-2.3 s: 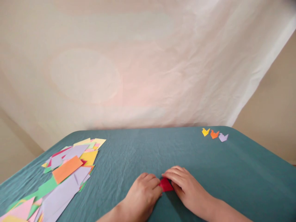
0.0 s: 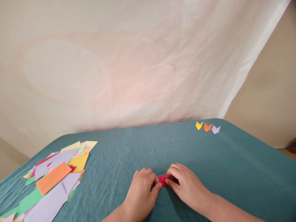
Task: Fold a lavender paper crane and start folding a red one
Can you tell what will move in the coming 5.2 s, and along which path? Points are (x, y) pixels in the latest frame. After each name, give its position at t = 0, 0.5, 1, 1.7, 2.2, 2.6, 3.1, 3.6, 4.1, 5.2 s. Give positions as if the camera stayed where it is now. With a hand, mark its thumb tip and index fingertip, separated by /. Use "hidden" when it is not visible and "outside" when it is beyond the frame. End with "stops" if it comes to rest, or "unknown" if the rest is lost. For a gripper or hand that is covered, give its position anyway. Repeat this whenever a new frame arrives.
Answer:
right hand: (168, 179)/(170, 182) (180, 196)/(165, 185) (183, 197)/(166, 185) (186, 201)/(167, 184) (167, 180)/(167, 183) (168, 180)/(167, 184) (167, 179)/(167, 182) (174, 190)/(168, 191) (175, 189)/(168, 189) (183, 205)/(163, 186)

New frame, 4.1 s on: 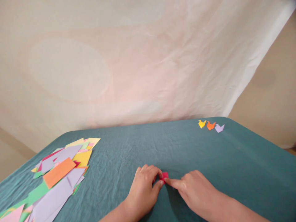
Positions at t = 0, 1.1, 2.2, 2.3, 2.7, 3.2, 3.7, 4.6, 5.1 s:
red origami paper: (165, 176) (165, 177) (163, 179) (163, 179) (163, 181) (163, 180) (163, 171) (159, 175) (159, 173)
left hand: (162, 181)/(164, 181) (161, 184)/(163, 182) (161, 184)/(166, 177) (161, 185)/(166, 176) (159, 186)/(166, 176) (155, 190)/(156, 176) (161, 169)/(160, 171) (157, 168)/(160, 172) (160, 171)/(161, 174)
right hand: (177, 186)/(170, 185) (185, 201)/(165, 182) (185, 193)/(166, 177) (184, 193)/(167, 177) (182, 188)/(169, 179) (167, 186)/(160, 180) (158, 178)/(164, 177) (159, 177)/(160, 184) (161, 174)/(161, 186)

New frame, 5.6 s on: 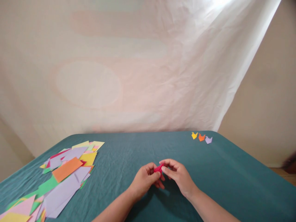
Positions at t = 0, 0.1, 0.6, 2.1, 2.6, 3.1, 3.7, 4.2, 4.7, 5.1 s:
red origami paper: (159, 170) (159, 168) (159, 167) (158, 167) (158, 167) (159, 172) (161, 176) (158, 171) stops
left hand: (162, 172)/(160, 174) (163, 172)/(161, 173) (161, 167)/(161, 170) (163, 169)/(160, 168) (161, 167)/(158, 168) (160, 165)/(161, 171) (162, 167)/(166, 174) (159, 165)/(162, 170) (158, 164)/(161, 163) (158, 166)/(161, 166)
right hand: (163, 168)/(161, 164) (163, 168)/(161, 165) (164, 167)/(163, 164) (162, 169)/(161, 168) (164, 166)/(160, 165) (163, 167)/(161, 167) (164, 167)/(160, 168) (162, 168)/(160, 165) (163, 165)/(160, 175) (162, 167)/(161, 175)

